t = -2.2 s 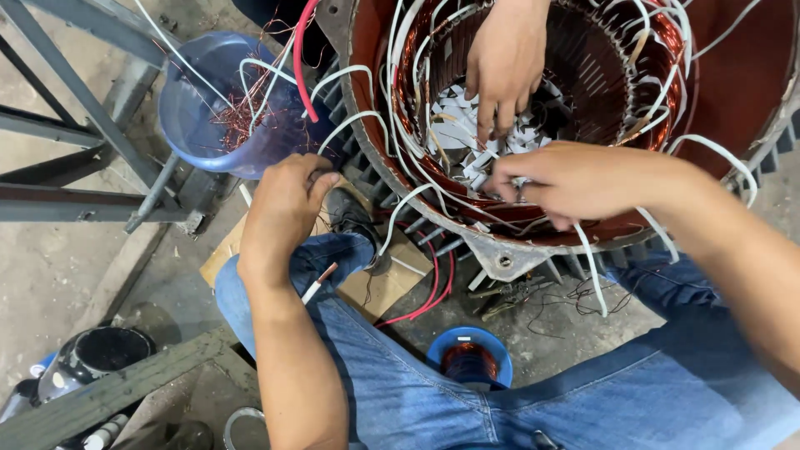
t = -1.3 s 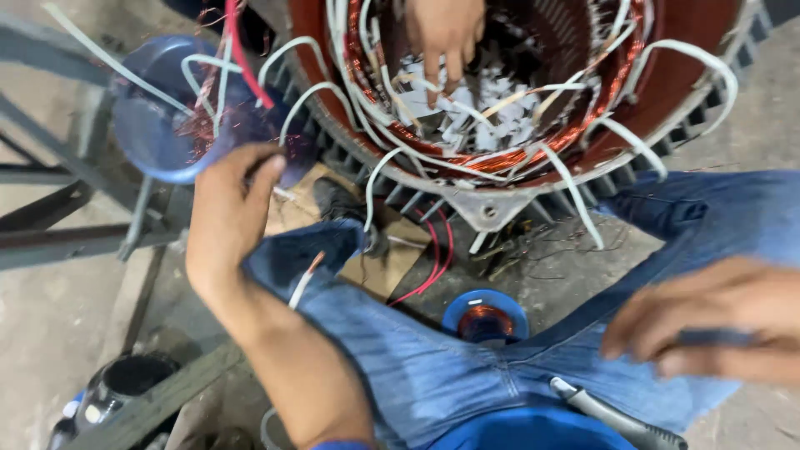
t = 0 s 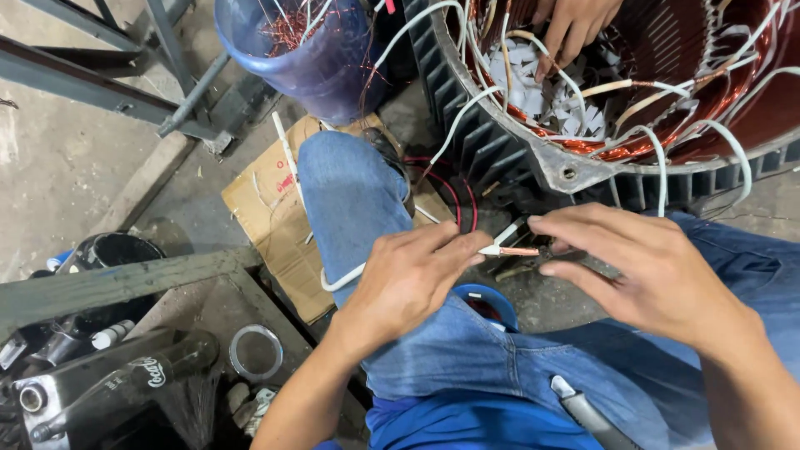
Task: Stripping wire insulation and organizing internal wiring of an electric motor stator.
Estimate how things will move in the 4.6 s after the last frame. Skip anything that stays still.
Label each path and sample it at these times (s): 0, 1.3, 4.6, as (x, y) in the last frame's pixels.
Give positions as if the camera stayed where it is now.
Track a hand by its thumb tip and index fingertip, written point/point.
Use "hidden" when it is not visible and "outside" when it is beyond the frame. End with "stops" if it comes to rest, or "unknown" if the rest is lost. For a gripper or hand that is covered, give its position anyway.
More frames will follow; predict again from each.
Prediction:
thick white cable with stripped copper tip: (406, 259) (382, 333) (502, 292)
left hand: (478, 267)/(486, 241) (552, 314)/(551, 295) unknown
right hand: (543, 280)/(532, 232) (611, 444)/(615, 397) (651, 297)/(642, 277)

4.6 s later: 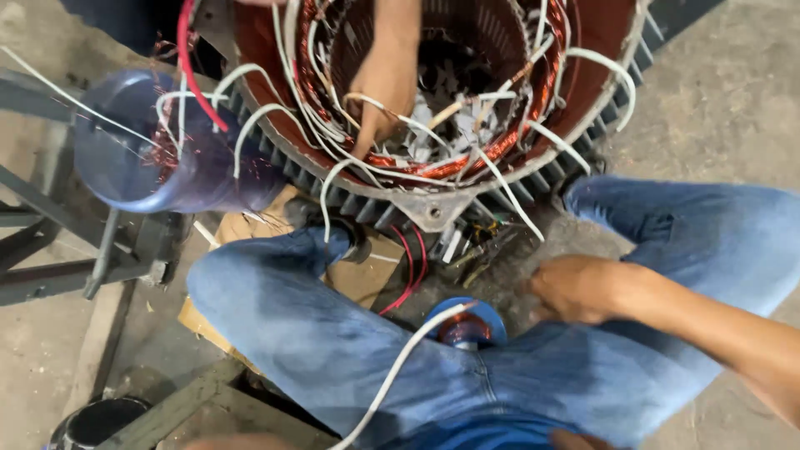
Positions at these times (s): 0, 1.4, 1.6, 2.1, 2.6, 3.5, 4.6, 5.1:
white-sleeved stator lead with copper strands: (239, 148) (250, 161) (255, 155) hidden hidden (239, 281) (189, 253) (173, 222)
right hand: (534, 325)/(527, 302) (563, 66)/(559, 50) (558, 62)/(553, 45) (573, 63)/(569, 43) (586, 48)/(581, 34) (543, 43)/(541, 26) (547, 78)/(545, 59) (459, 116)/(447, 95)

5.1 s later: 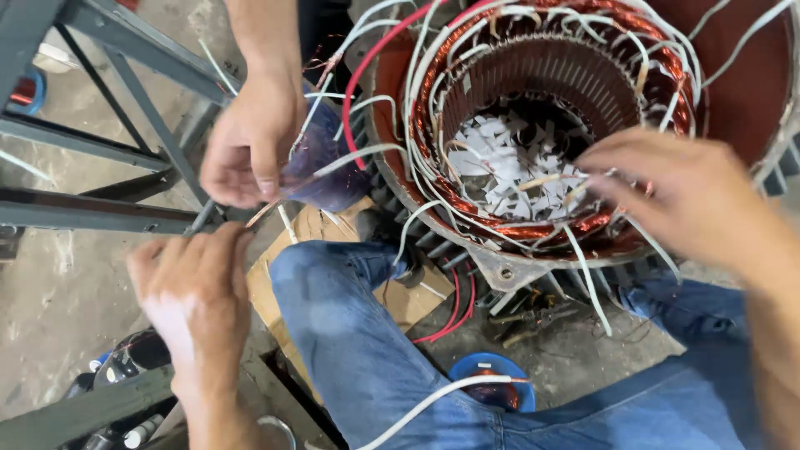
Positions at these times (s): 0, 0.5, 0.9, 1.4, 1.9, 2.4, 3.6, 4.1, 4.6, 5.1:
white-sleeved stator lead with copper strands: (288, 190) (300, 136) (261, 142) (305, 181) (352, 235) (485, 280) (351, 346) (351, 342) (425, 337) (411, 359)
left hand: (238, 229)/(230, 226) (256, 175)/(240, 161) (215, 169)/(200, 139) (286, 210)/(294, 191) (325, 238)/(346, 210) (482, 310)/(484, 278) (381, 326)/(378, 298) (380, 307)/(379, 273) (444, 352)/(439, 342) (442, 360)/(445, 347)
right hand: (595, 185)/(588, 163) (352, 143)/(338, 127) (315, 136)/(308, 128) (321, 156)/(323, 160) (372, 248)/(351, 226) (505, 293)/(495, 270) unknown

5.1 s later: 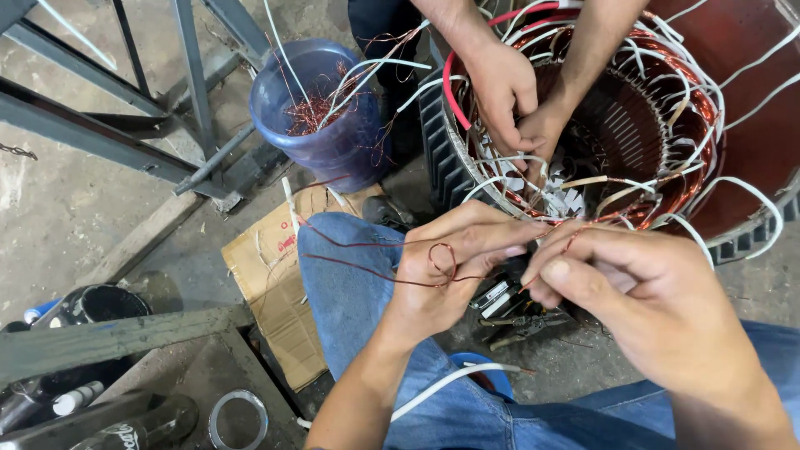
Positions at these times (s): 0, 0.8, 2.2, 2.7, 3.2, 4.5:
white-sleeved stator lead with copper strands: (481, 250) (505, 270) (496, 262) (497, 254) (505, 260) (359, 195)
left hand: (515, 250)/(532, 229) (522, 272)/(537, 255) (493, 272)/(487, 264) (490, 257)/(485, 252) (503, 272)/(499, 266) (267, 180)/(295, 205)
right hand: (554, 272)/(549, 265) (561, 273)/(548, 240) (602, 270)/(608, 262) (636, 281)/(609, 247) (586, 238)/(586, 211) (432, 213)/(414, 177)

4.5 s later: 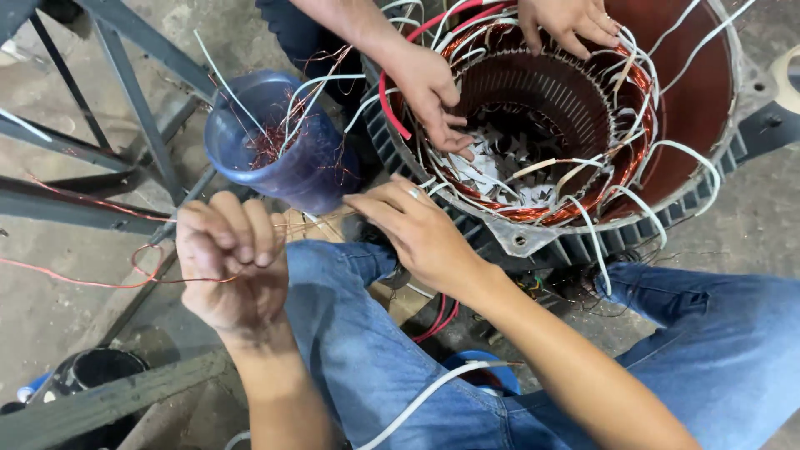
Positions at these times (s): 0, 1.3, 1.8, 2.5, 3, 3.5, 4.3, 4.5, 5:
white-sleeved stator lead with copper strands: (294, 226) (271, 244) (310, 196) (342, 200) (330, 186) (349, 141) (295, 92) (294, 86) (299, 90)
left hand: (187, 234)/(226, 251) (62, 265)/(109, 274) (156, 305)/(175, 297) (275, 243)/(288, 214) (233, 245)/(251, 216) (351, 205)/(349, 183) (269, 62)/(314, 80) (263, 55)/(310, 78) (267, 51)/(311, 78)
right hand: (378, 226)/(350, 195) (382, 232)/(340, 211) (383, 204)/(347, 185) (413, 174)/(382, 170) (404, 178)/(376, 180) (384, 149)/(380, 146) (630, 181)/(615, 173) (646, 173)/(627, 160) (542, 222)/(545, 198)

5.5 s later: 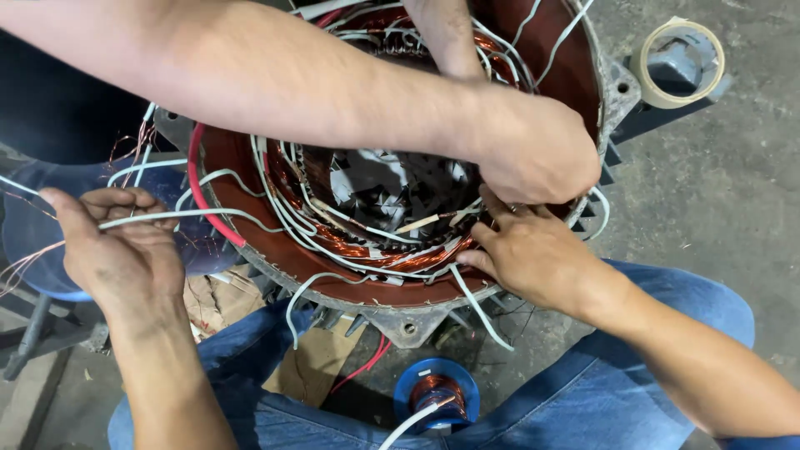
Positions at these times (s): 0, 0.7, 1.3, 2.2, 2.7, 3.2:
white-sleeved stator lead with copper strands: (110, 224) (101, 233) (105, 231) (142, 222) (153, 209) (151, 222)
white-sleeved stator lead with copper strands: (602, 202) (602, 202) (602, 202) (602, 202) (602, 202) (602, 97)
left hand: (40, 210)/(118, 213) (27, 210)/(112, 209) (33, 207)/(114, 207) (88, 192)/(170, 202) (102, 181)/(177, 193) (100, 192)/(174, 204)
right hand: (461, 256)/(476, 229) (428, 358)/(402, 342) (451, 342)/(421, 333) unknown

